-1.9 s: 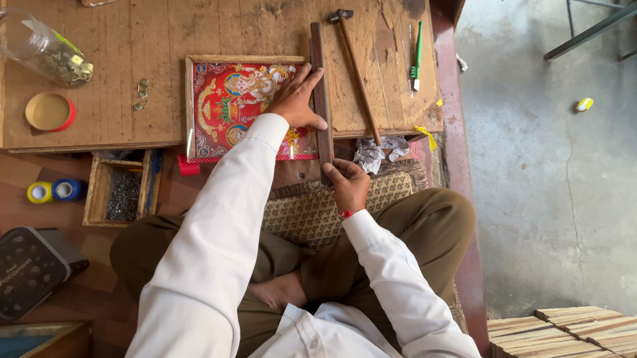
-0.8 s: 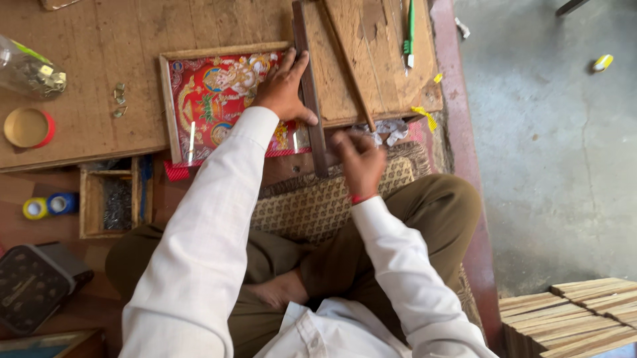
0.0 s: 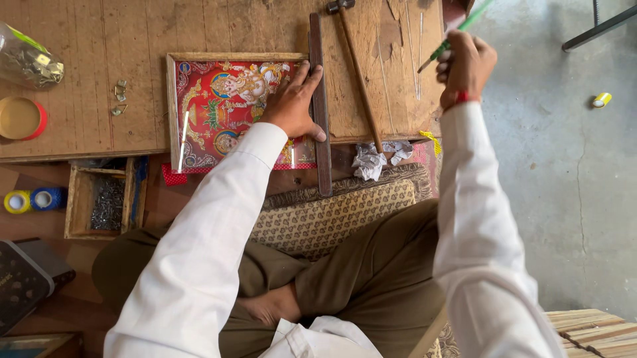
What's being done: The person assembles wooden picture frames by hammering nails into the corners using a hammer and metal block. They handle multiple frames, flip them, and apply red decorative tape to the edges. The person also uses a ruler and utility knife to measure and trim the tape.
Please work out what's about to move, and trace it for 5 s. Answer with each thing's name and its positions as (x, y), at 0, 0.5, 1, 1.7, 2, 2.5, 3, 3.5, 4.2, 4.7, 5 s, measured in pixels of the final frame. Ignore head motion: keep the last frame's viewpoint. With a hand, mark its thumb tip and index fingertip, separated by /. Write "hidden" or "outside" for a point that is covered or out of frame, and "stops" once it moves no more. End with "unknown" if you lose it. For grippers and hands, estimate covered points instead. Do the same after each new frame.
wooden framed deity picture: (241, 112) (242, 110) (240, 111) (244, 110) (244, 109) (244, 110) (242, 113) (242, 111) (253, 106) (261, 106) (265, 111)
long dark brown ruler bar: (320, 104) (318, 107) (320, 111) (314, 105) (312, 106) (312, 108) (317, 115) (316, 109) (341, 94) (320, 81) (320, 81)
green-handled cutter: (456, 34) (416, 114) (362, 155) (342, 70) (353, 46) (344, 56) (344, 61) (347, 165) (363, 118) (357, 90) (365, 104)
left hand: (321, 143)/(317, 65) (321, 141)/(318, 62) (322, 141)/(318, 62) (323, 142)/(322, 64) (324, 141)/(322, 63) (324, 142)/(324, 63) (321, 143)/(322, 66) (323, 139)/(320, 60) (209, 137)/(169, 109) (215, 135)/(175, 109) (215, 134)/(179, 109)
right hand: (449, 35)/(446, 45) (420, 112)/(417, 121) (356, 149)/(353, 134) (335, 62)/(330, 59) (342, 40)/(338, 36) (330, 46)/(326, 43) (326, 56)/(333, 60) (339, 161)/(337, 154) (354, 116)/(367, 112) (342, 102)/(343, 100) (344, 109)/(347, 106)

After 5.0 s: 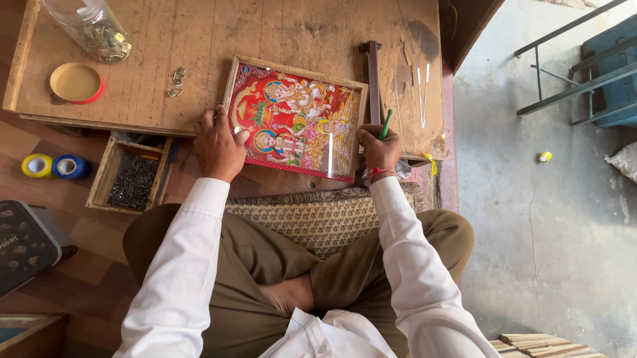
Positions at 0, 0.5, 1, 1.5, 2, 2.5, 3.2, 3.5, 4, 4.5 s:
wooden framed deity picture: (296, 121) (287, 127) (282, 119) (275, 148) (274, 149) (279, 144) (268, 121) stops
green-handled cutter: (385, 126) (379, 134) (389, 97) (371, 95) (371, 95) (374, 94) (372, 109) (374, 114) (413, 101) (387, 107)
red dotted tape roll: hidden (187, 155) (194, 151) (200, 192) (200, 193) (202, 199) (176, 150) hidden hidden hidden
left hand: (246, 134)/(219, 107) (242, 130)/(219, 107) (270, 166)/(264, 171) (268, 176)/(267, 181) (272, 194)/(274, 193) (224, 144)/(206, 136) (220, 71)/(203, 64) (211, 64)/(211, 64) (208, 68)/(213, 65) (214, 68)/(205, 64)
right hand: (362, 130)/(364, 128) (357, 142)/(357, 139) (360, 103)/(365, 105) (344, 108)/(348, 106) (346, 107)/(350, 105) (349, 104)/(352, 106) (355, 104)/(360, 98) (357, 109)/(362, 101) (391, 94)/(394, 86) (370, 112)/(368, 103)

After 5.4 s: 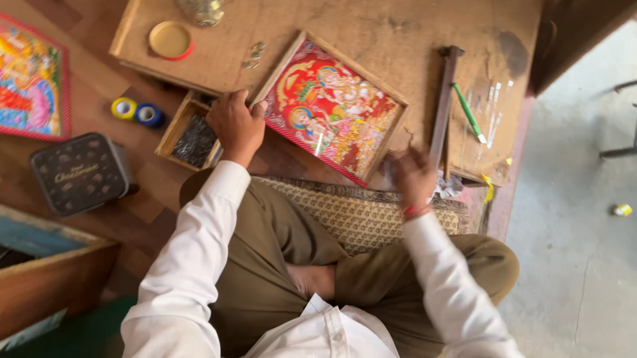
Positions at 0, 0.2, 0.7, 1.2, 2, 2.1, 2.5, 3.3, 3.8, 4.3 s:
wooden framed deity picture: (330, 107) (328, 108) (349, 114) (329, 92) (348, 95) (347, 94) (347, 93) (348, 97) (348, 105) (348, 106)
red dotted tape roll: hidden hidden (287, 188) (321, 184) (362, 180) (363, 180) (360, 181) (259, 144) (266, 144) hidden
left hand: (264, 103)/(247, 95) (270, 103)/(255, 103) (283, 117)/(288, 116) (294, 136)/(291, 123) (359, 198)/(350, 186) (363, 202)/(358, 186) (365, 196)/(362, 185) (278, 153)/(255, 148) (284, 150)/(280, 137) (286, 144)/(282, 138)
right hand: (404, 151)/(410, 145) (365, 171)/(367, 164) (436, 137)/(431, 124) (352, 158)/(346, 151) (387, 151)/(376, 152) (382, 154)/(373, 152) (373, 154)/(369, 151) (382, 151)/(377, 153) (378, 175)/(387, 166) (380, 170)/(386, 166)

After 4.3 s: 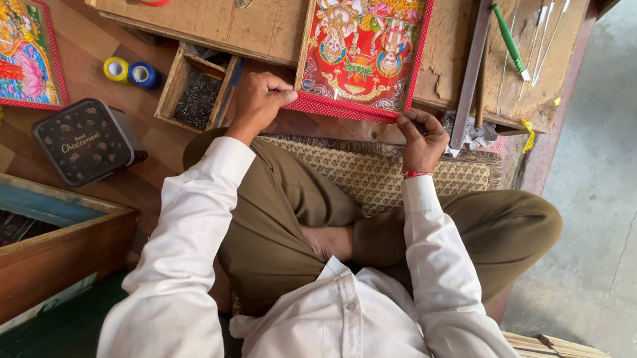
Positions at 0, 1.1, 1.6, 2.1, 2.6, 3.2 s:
wooden framed deity picture: (363, 45) (361, 45) (365, 35) (393, 31) (364, 90) (376, 111)
red dotted tape roll: hidden (282, 113) (284, 114) (360, 141) hidden hidden
left hand: (295, 96)/(290, 88) (299, 102)/(299, 97) (297, 102)/(301, 99) (317, 91)/(304, 69) (338, 117)/(330, 108) (395, 88)/(395, 84)
right hand: (401, 119)/(408, 114) (407, 97)/(418, 99) (312, 90)/(315, 91) (391, 107)/(390, 92) (433, 97)/(419, 73) (414, 110)/(400, 88)

